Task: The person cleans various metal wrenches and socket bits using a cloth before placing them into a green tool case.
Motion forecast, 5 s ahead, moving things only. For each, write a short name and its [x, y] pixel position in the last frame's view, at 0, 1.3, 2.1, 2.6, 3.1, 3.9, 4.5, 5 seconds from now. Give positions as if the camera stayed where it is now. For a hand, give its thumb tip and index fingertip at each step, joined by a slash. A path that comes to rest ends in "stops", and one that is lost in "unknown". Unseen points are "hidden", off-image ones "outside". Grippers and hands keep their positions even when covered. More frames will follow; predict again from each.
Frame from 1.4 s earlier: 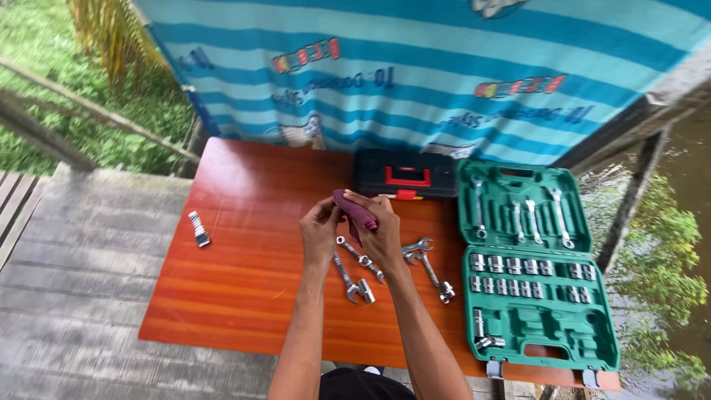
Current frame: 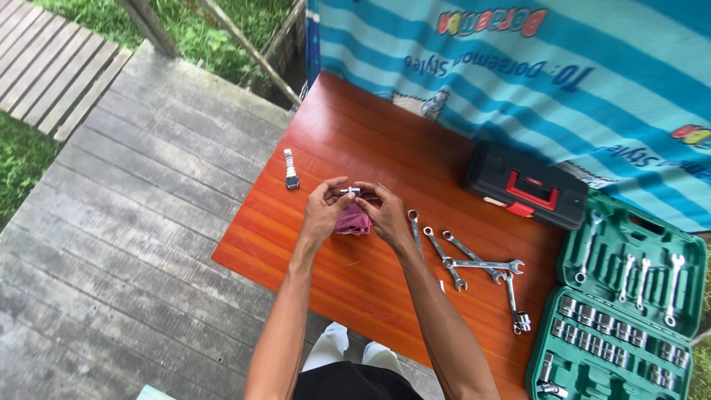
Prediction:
short chrome socket: [351, 191] [482, 213] [512, 225] [625, 290] [707, 375] [669, 349] [676, 370] [676, 370]
left hand: [351, 194]/[346, 179] [460, 178]/[465, 174] [489, 188]/[485, 186] [581, 248]/[566, 243] [652, 341]/[651, 339] [627, 327]/[624, 325] [634, 314]/[633, 312] [593, 273]/[590, 269]
right hand: [356, 200]/[356, 185] [456, 207]/[462, 192] [480, 212]/[479, 202] [570, 274]/[574, 260] [644, 356]/[656, 354] [621, 339]/[627, 337] [630, 347]/[637, 340] [603, 299]/[605, 292]

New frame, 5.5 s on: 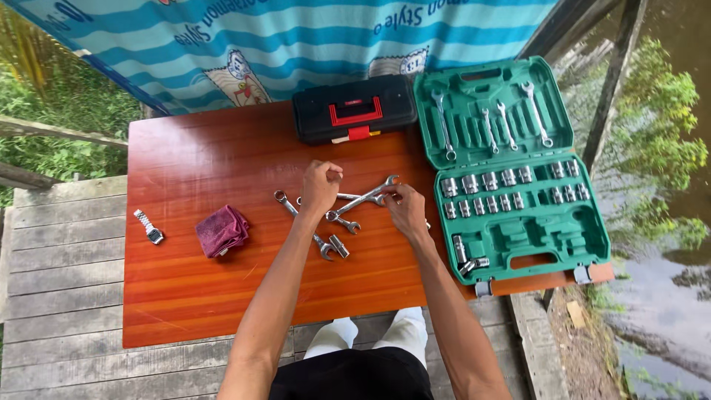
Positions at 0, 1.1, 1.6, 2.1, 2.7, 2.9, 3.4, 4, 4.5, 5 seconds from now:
maroon cloth: [222, 231] [222, 231] [222, 231] [219, 231] [224, 226] [230, 222] [301, 171] [372, 145] [382, 130] [345, 131]
short chrome socket: hidden [403, 194] [265, 191] [188, 237] [202, 238] [194, 226] [256, 172] [333, 136] [362, 132] [326, 123]
left hand: [338, 176]/[339, 172] [403, 193]/[400, 194] [284, 189]/[277, 178] [209, 233]/[204, 228] [213, 233]/[218, 231] [206, 222]/[213, 218] [267, 170]/[267, 164] [337, 132]/[334, 123] [367, 134]/[363, 121] [338, 130]/[329, 117]
right hand: [387, 195]/[384, 188] [406, 204]/[410, 192] [282, 198]/[288, 191] [233, 240]/[219, 217] [244, 243]/[224, 219] [245, 227]/[234, 211] [313, 171]/[311, 173] [376, 142]/[375, 136] [374, 132]/[379, 107] [340, 136]/[342, 101]

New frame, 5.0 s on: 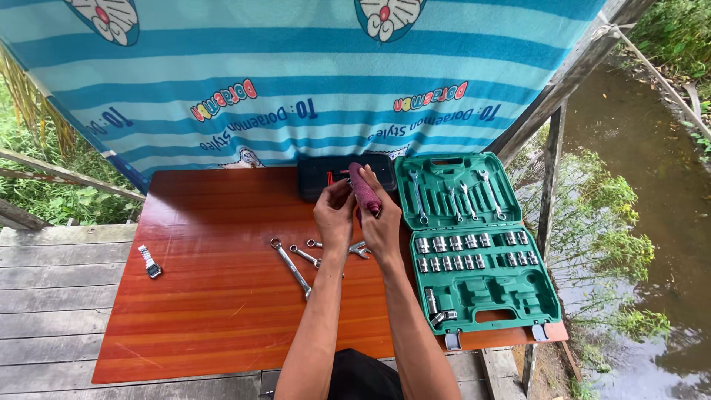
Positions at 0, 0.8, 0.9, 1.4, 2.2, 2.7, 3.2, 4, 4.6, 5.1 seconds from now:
maroon cloth: [364, 190] [357, 202] [351, 201] [351, 200] [358, 203] stops
short chrome socket: [350, 183] [341, 193] [337, 191] [336, 189] [343, 191] [344, 189] [343, 190] [340, 188] [347, 187] hidden
left hand: [355, 190]/[347, 179] [344, 200]/[336, 185] [342, 199]/[335, 187] [346, 202]/[339, 185] [345, 202]/[340, 188] [347, 202]/[341, 184] [350, 202]/[346, 187] [342, 198]/[337, 179] [347, 197]/[344, 183] [354, 201]/[350, 183]
right hand: [358, 194]/[363, 168] [357, 208]/[357, 182] [350, 208]/[351, 181] [351, 206]/[352, 181] [359, 212]/[359, 185] [360, 209]/[361, 181] [358, 210]/[359, 180] [357, 212]/[357, 180] [357, 212]/[363, 179] [356, 216]/[353, 183]

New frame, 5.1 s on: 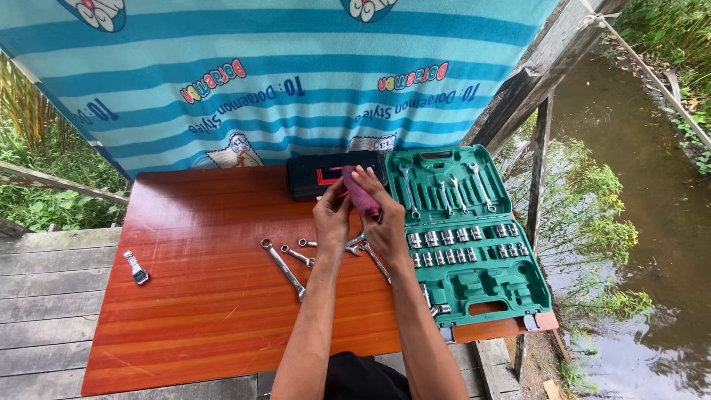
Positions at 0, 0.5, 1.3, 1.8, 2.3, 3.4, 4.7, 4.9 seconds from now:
maroon cloth: [360, 193] [356, 190] [364, 188] [368, 190] [357, 193] [364, 191] [358, 191] [358, 179]
short chrome socket: hidden hidden [346, 190] [349, 193] [336, 184] [346, 182] [337, 177] [347, 186]
left hand: [354, 192]/[350, 175] [355, 193]/[357, 180] [349, 199]/[346, 181] [355, 200]/[353, 185] [340, 188]/[339, 174] [346, 191]/[343, 177] [338, 187]/[337, 173] [355, 195]/[350, 177]
right hand: [358, 206]/[355, 173] [350, 200]/[352, 168] [358, 188]/[358, 169] [361, 191]/[363, 172] [350, 197]/[352, 173] [357, 193]/[363, 168] [351, 194]/[356, 170] [352, 184]/[356, 162]

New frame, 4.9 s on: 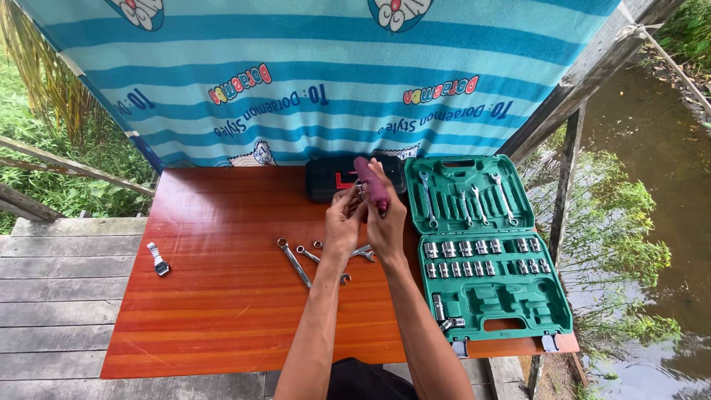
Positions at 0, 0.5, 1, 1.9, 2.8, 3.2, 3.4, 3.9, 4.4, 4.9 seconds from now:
maroon cloth: [372, 183] [350, 192] [257, 224] [204, 285] [192, 287] stops
short chrome socket: [360, 189] hidden hidden [151, 293] [207, 217] [242, 193] [262, 189] [352, 204] [460, 226] [506, 229]
left hand: [368, 199]/[364, 179] [346, 200]/[343, 182] [255, 224]/[247, 210] [167, 294]/[173, 292] [226, 209]/[237, 205] [251, 185]/[261, 179] [269, 183]/[278, 175] [355, 215]/[360, 193] [448, 241]/[454, 220] [487, 246]/[490, 227]
right hand: [366, 188]/[371, 165] [346, 196]/[348, 173] [253, 230]/[249, 209] [205, 311]/[202, 288] [234, 228]/[221, 196] [266, 205]/[259, 171] [280, 202]/[277, 168] [356, 218]/[362, 191] [450, 240]/[458, 219] [490, 247]/[492, 229]

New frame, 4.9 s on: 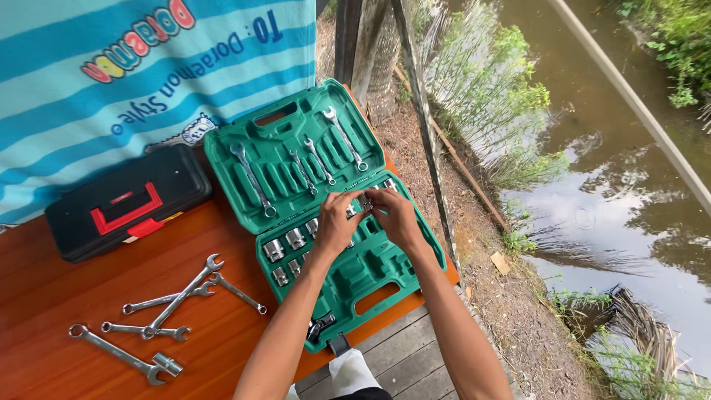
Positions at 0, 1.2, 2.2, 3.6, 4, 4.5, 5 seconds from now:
maroon cloth: outside outside outside outside [24, 399] [14, 372] [13, 336]
long chrome socket: [168, 364] [168, 364] [168, 364] [22, 384] outside outside outside
left hand: [365, 214]/[361, 191] [363, 214]/[352, 189] [187, 305]/[178, 296] [44, 365]/[60, 355] [60, 390]/[82, 384] outside [66, 285]/[67, 270]
right hand: [370, 211]/[366, 191] [377, 216]/[373, 199] [228, 286]/[223, 273] [53, 373]/[44, 359] outside/[31, 390] [49, 367]/[39, 349] [27, 320]/[53, 289]

